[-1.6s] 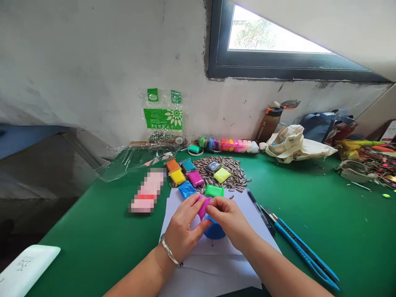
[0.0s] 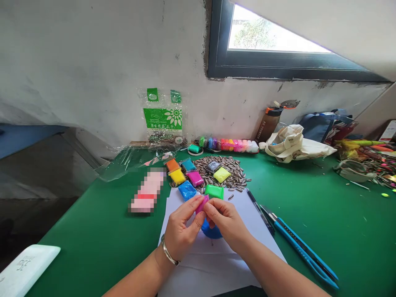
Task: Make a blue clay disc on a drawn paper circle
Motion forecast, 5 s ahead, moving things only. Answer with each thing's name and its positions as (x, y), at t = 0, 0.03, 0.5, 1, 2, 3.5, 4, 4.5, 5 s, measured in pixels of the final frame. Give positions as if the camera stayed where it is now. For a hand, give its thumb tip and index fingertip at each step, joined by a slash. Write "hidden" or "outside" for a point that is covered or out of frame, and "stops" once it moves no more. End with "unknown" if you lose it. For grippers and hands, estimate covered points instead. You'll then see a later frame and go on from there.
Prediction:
right hand: (205, 205)/(207, 219) (205, 205)/(206, 219) (203, 205)/(205, 216) (203, 204)/(206, 217) (203, 204)/(204, 216) (204, 207)/(204, 214) (206, 200)/(206, 196) (205, 204)/(202, 197) (204, 206)/(201, 196)

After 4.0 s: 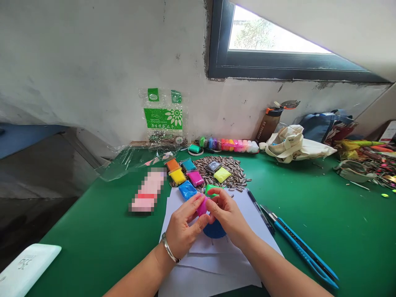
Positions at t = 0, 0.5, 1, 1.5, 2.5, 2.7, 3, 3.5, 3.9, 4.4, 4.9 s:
bright pink clay packet: (202, 205) (203, 202) (202, 202) (202, 201) (201, 201) (202, 201) (202, 201) (203, 202) (206, 200) (205, 204) (202, 214)
right hand: (206, 199)/(206, 196) (205, 204)/(202, 197) (204, 205)/(202, 196) (203, 208)/(200, 195) (202, 209)/(199, 195) (204, 210)/(199, 197) (209, 208)/(206, 197) (209, 210)/(217, 222) (206, 213)/(212, 224) (209, 217)/(213, 226) (208, 223)/(214, 232)

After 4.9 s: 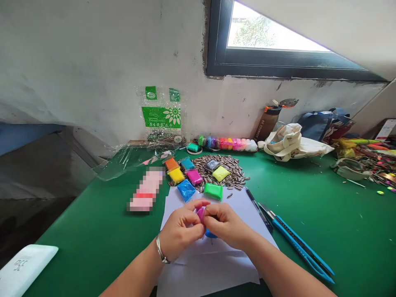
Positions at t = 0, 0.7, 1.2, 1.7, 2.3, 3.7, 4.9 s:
bright pink clay packet: (200, 213) (198, 211) (196, 210) (196, 213) (191, 208) (196, 215) (195, 212)
left hand: (204, 230)/(204, 240) (201, 216)/(200, 230) (204, 216)/(201, 194) (204, 218)/(203, 208) (201, 210)/(198, 203) (205, 211)/(205, 207) (205, 217)/(204, 205)
right hand: (207, 221)/(212, 230) (208, 216)/(212, 222) (211, 213)/(211, 220) (208, 213)/(209, 220) (205, 208)/(201, 209) (204, 213)/(202, 217) (203, 211)/(202, 216)

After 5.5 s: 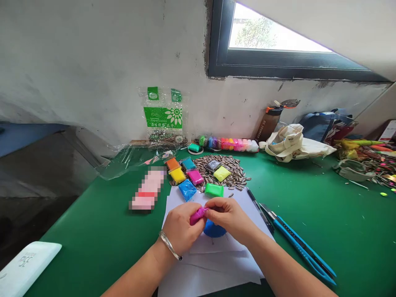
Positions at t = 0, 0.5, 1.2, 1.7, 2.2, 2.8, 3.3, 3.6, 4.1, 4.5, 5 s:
bright pink clay packet: (197, 215) (190, 208) (188, 204) (192, 205) (196, 211) (199, 216) (198, 216) (192, 205) (187, 199) (183, 201) (183, 201)
small piece of pink clay: hidden (208, 204) (220, 195) (207, 203) hidden hidden hidden hidden hidden hidden hidden
left hand: (203, 216)/(203, 219) (203, 209)/(200, 208) (198, 204)/(196, 199) (201, 205)/(197, 198) (207, 214)/(206, 206) (209, 219)/(209, 212) (209, 217)/(209, 211) (200, 205)/(198, 196) (193, 201)/(193, 186) (195, 205)/(199, 197) (195, 204)/(199, 200)
right hand: (204, 212)/(202, 214) (211, 204)/(209, 204) (224, 190)/(224, 190) (207, 203)/(205, 203) (204, 212)/(208, 214) (207, 212)/(208, 216) (205, 213)/(208, 216) (214, 194)/(214, 201) (214, 196)/(210, 196) (211, 200)/(211, 201) (209, 198)/(212, 208)

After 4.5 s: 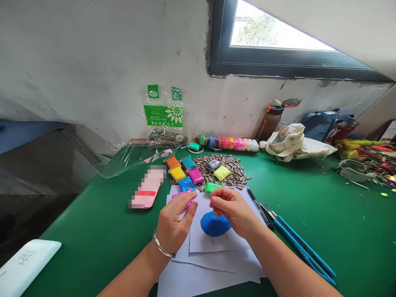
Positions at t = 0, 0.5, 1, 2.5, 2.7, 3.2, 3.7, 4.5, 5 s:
small piece of pink clay: hidden hidden (207, 207) (203, 214) stops
left hand: (195, 204)/(199, 196) (195, 203)/(199, 199) (209, 204)/(212, 207) (208, 212)/(204, 218) (208, 212)/(205, 219) (207, 212)/(204, 221) (209, 215)/(204, 225) (205, 213)/(200, 223) (207, 215)/(201, 223)
right hand: (211, 199)/(211, 200) (209, 197)/(212, 207) (207, 206)/(206, 207) (205, 210)/(207, 217) (205, 213)/(207, 220) (202, 214)/(205, 220) (203, 215)/(202, 220) (202, 212)/(204, 221) (200, 216)/(205, 223)

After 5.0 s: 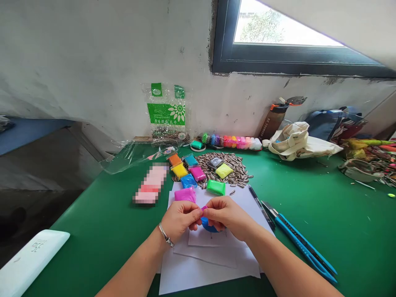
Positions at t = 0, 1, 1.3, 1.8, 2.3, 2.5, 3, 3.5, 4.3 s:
small piece of pink clay: (204, 209) (203, 214) (203, 215) (203, 214) (199, 215) (201, 214) (201, 218) stops
left hand: (208, 210)/(203, 218) (209, 216)/(204, 222) (204, 212)/(201, 222) (195, 218)/(198, 217) (194, 217)/(198, 218) (194, 217)/(199, 218) (196, 218)/(200, 218) (196, 229)/(199, 224) (196, 222)/(199, 220)
right hand: (202, 211)/(206, 218) (204, 213)/(206, 218) (205, 211)/(206, 218) (206, 212)/(206, 221) (204, 212)/(204, 221) (205, 209)/(206, 218) (205, 212)/(206, 219) (205, 216)/(206, 223) (206, 218)/(208, 225)

